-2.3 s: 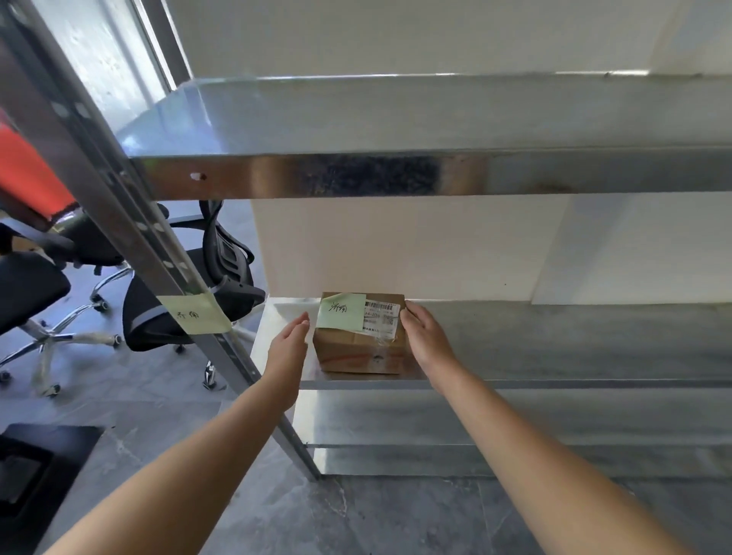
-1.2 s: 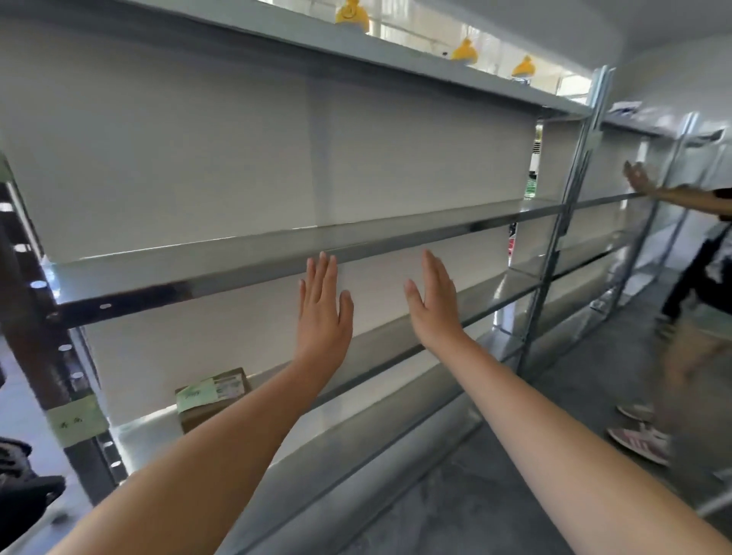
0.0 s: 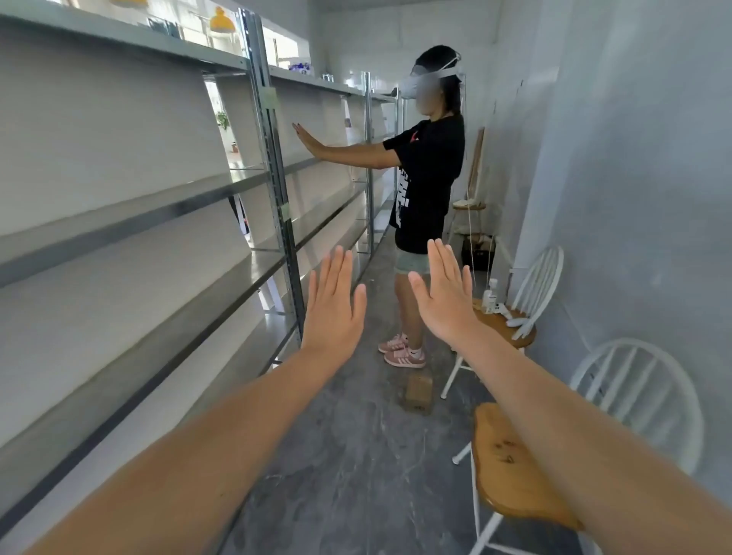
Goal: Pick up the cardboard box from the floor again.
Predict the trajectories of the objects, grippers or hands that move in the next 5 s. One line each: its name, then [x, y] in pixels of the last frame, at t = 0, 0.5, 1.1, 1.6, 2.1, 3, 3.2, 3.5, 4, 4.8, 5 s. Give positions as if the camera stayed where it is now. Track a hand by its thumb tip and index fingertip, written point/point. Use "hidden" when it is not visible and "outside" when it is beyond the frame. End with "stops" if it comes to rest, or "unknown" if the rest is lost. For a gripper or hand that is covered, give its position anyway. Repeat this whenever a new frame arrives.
left hand: [359, 284]/[345, 250] [382, 268]/[373, 242] [364, 219]/[358, 198] [380, 218]/[377, 200] [410, 218]/[406, 202] [426, 227]/[423, 215] [423, 226]/[420, 215] [415, 230]/[413, 225] [415, 262]/[413, 256] [412, 365]/[406, 365] [410, 374]/[405, 379]
right hand: [416, 271]/[432, 240] [418, 267]/[433, 241] [386, 223]/[402, 205] [401, 224]/[416, 208] [427, 221]/[439, 209] [440, 230]/[449, 221] [435, 228]/[445, 220] [423, 233]/[432, 226] [420, 264]/[427, 260] [432, 373]/[439, 375] [433, 379]/[435, 387]

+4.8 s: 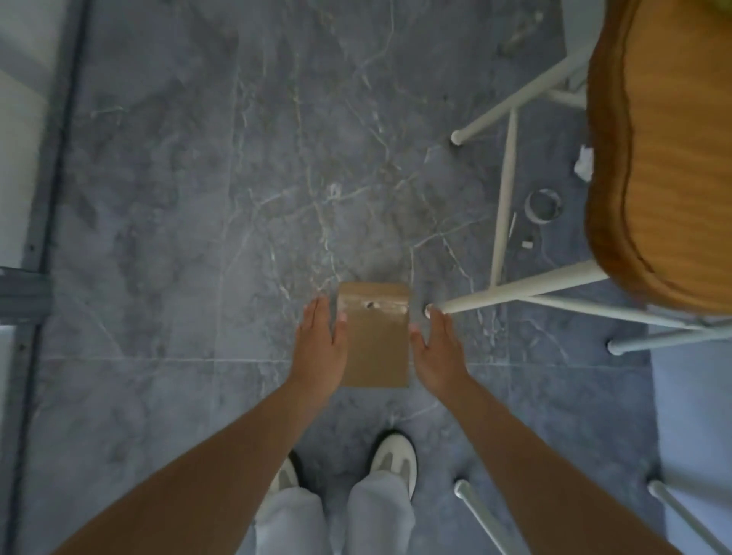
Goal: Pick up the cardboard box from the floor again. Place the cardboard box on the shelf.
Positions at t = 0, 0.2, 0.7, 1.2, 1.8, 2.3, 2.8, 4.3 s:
brown cardboard box with shipping label and green note: [374, 335] [375, 336] [367, 332] [229, 186] hidden hidden hidden hidden
left hand: [340, 314]/[321, 294] [337, 313]/[325, 309] [322, 310]/[326, 319] [23, 89]/[96, 142] unknown
right hand: [413, 324]/[431, 307] [411, 313]/[412, 317] [405, 297]/[397, 302] [290, 42]/[296, 104] unknown

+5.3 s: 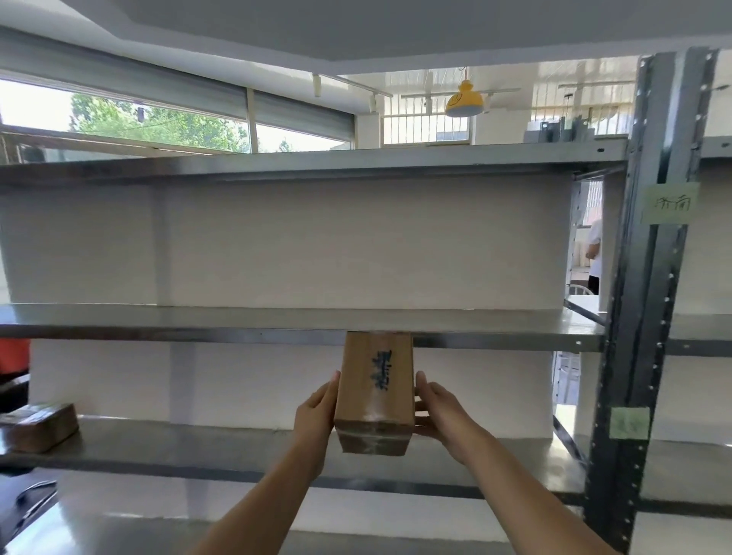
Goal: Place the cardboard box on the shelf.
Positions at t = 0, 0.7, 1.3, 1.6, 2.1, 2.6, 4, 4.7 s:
brown cardboard box with shipping label and green note: [376, 391] [372, 421] [374, 412] [385, 401] [390, 369] [386, 366] [366, 357] [351, 366]
left hand: [337, 379]/[357, 387] [335, 409]/[343, 411] [353, 413]/[345, 424] [349, 403]/[351, 411] [341, 376]/[351, 373] [322, 356]/[352, 360] [295, 335]/[331, 331] [276, 325]/[298, 343]
right hand: [416, 373]/[404, 394] [418, 396]/[400, 405] [408, 412]/[398, 405] [406, 400]/[421, 388] [440, 362]/[427, 353] [424, 375]/[437, 330] [439, 340]/[409, 343] [412, 353]/[390, 369]

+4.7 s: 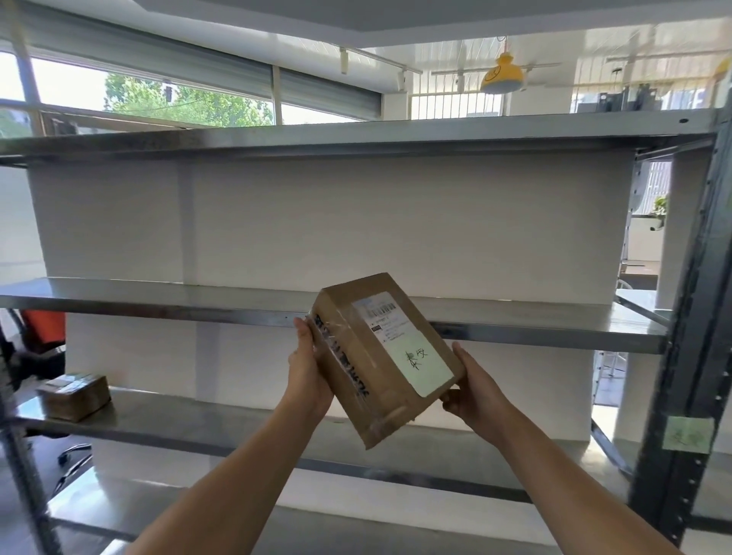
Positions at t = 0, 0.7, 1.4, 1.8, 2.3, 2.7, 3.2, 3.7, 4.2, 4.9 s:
brown cardboard box with shipping label and green note: [384, 357] [327, 346] [113, 336] outside outside outside outside outside outside outside
left hand: [306, 311]/[327, 329] [277, 325]/[299, 321] [42, 325]/[63, 318] outside outside outside outside outside outside outside
right hand: [451, 346]/[426, 363] [370, 318]/[360, 304] [160, 319]/[154, 299] [58, 318]/[31, 311] outside outside outside outside outside outside

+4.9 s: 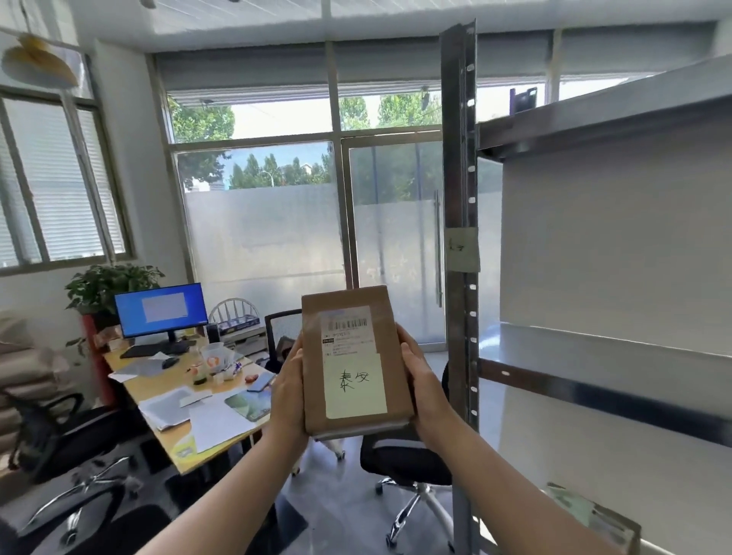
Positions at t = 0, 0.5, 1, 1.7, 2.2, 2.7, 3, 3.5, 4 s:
brown cardboard box with shipping label and green note: [356, 363] [383, 346] [397, 337] [433, 350] [460, 349] [562, 332] [615, 324] [608, 337] [615, 346]
left hand: [307, 357]/[322, 348] [342, 337]/[348, 323] [362, 325]/[375, 316] [394, 330]/[412, 317] [416, 329]/[434, 312] [509, 310]/[524, 289] [556, 297]/[568, 283] [558, 302]/[583, 321] [564, 316]/[584, 327]
right hand: [400, 342]/[387, 324] [422, 333]/[414, 317] [426, 327]/[425, 309] [472, 352]/[470, 326] [500, 358]/[500, 323] [635, 337]/[623, 297] [696, 310]/[673, 284] [677, 312]/[646, 297] [676, 315]/[637, 318]

